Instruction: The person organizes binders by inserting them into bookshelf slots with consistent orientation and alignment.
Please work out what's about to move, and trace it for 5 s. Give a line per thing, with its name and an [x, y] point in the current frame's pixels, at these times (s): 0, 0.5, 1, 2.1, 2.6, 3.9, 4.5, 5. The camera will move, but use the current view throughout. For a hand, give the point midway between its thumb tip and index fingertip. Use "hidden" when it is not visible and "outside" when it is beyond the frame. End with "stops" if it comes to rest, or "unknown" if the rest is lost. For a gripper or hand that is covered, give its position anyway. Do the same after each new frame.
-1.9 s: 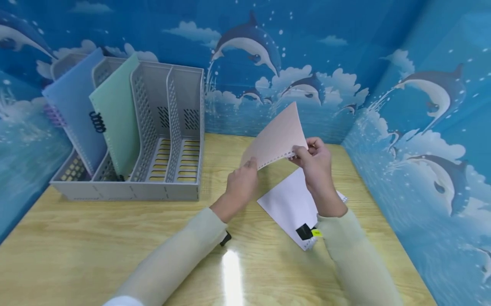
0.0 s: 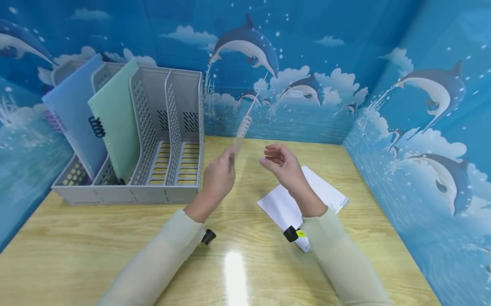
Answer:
pink binder notebook: [245, 123] [228, 112] [205, 104] [154, 98] [134, 93] [122, 101] [132, 106] [142, 113]
left hand: [233, 152] [218, 144] [197, 141] [157, 142] [144, 146] [129, 152] [133, 150] [139, 150]
right hand: [262, 153] [253, 161] [232, 170] [195, 182] [192, 183] stops

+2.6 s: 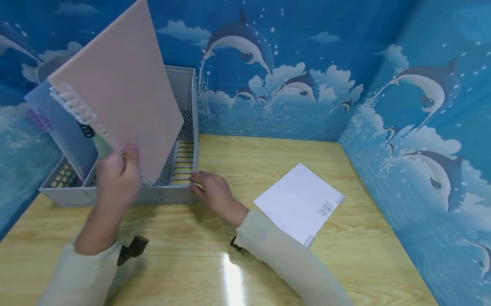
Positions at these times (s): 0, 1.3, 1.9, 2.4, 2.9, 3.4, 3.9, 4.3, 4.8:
pink binder notebook: [123, 92] [111, 100] [122, 105] [133, 112] [138, 113] [143, 111] [144, 112] [147, 113] [149, 115]
left hand: [134, 147] [119, 153] [124, 151] [130, 150] [136, 148] [141, 142] [143, 142] stops

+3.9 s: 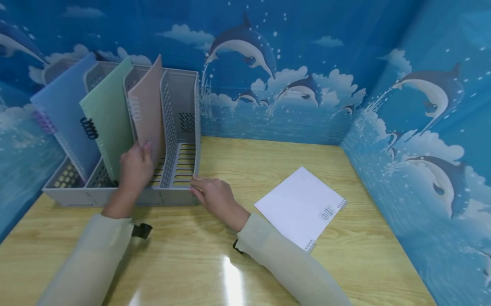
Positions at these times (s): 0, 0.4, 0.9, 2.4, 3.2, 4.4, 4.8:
pink binder notebook: [147, 114] [151, 115] [152, 117] [156, 125] stops
left hand: [145, 143] [147, 141] [149, 142] [153, 149] [156, 150] [153, 142] [145, 140]

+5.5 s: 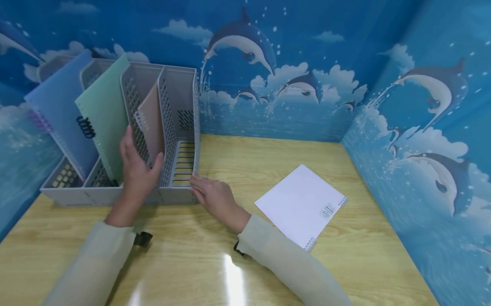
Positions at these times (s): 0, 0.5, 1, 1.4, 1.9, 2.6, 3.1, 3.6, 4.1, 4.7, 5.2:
left hand: [144, 140] [138, 140] [143, 143] [168, 150] [207, 164] [242, 179] [256, 183] [266, 186] [278, 193] [291, 204] [286, 201]
right hand: [187, 185] [192, 184] [204, 185] [218, 184] [236, 176] [268, 168] [284, 172] [302, 176] [318, 181] [332, 184] [335, 189]

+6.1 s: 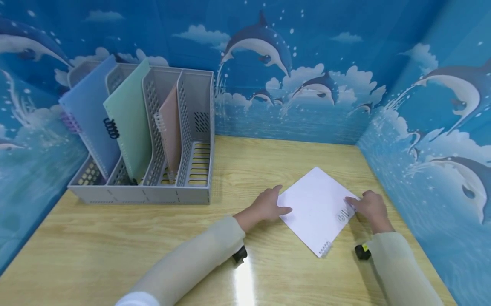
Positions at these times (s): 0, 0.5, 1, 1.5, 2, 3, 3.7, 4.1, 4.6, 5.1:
white binder notebook: [318, 209] [318, 210] [318, 209] [316, 211] [311, 219] [311, 216] [308, 214] [305, 209] [296, 201] [295, 193]
left hand: [285, 197] [281, 199] [275, 206] [273, 205] [278, 210] [281, 203] [279, 197] [277, 193] [269, 184] [264, 176]
right hand: [356, 199] [353, 206] [352, 206] [354, 203] [351, 201] [348, 197] [347, 194] [347, 187] [340, 174] [339, 165]

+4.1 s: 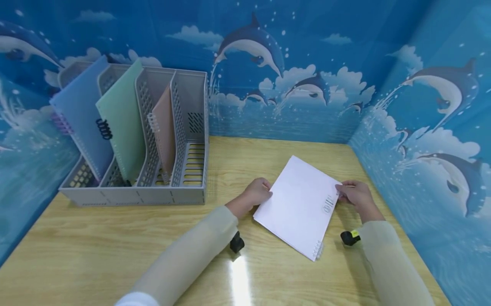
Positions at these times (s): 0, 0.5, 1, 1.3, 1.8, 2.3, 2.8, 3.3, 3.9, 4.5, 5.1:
white binder notebook: [298, 207] [289, 199] [286, 189] [286, 183] [282, 180] [279, 176] [276, 168] [273, 153] [271, 145] [271, 143] [264, 142]
left hand: [271, 192] [264, 183] [258, 175] [256, 172] [251, 166] [249, 162] [261, 160] [273, 181] [258, 172] [249, 167] [245, 166]
right hand: [339, 185] [332, 173] [331, 163] [330, 159] [320, 159] [316, 156] [314, 151] [313, 145] [309, 142] [294, 141] [285, 139]

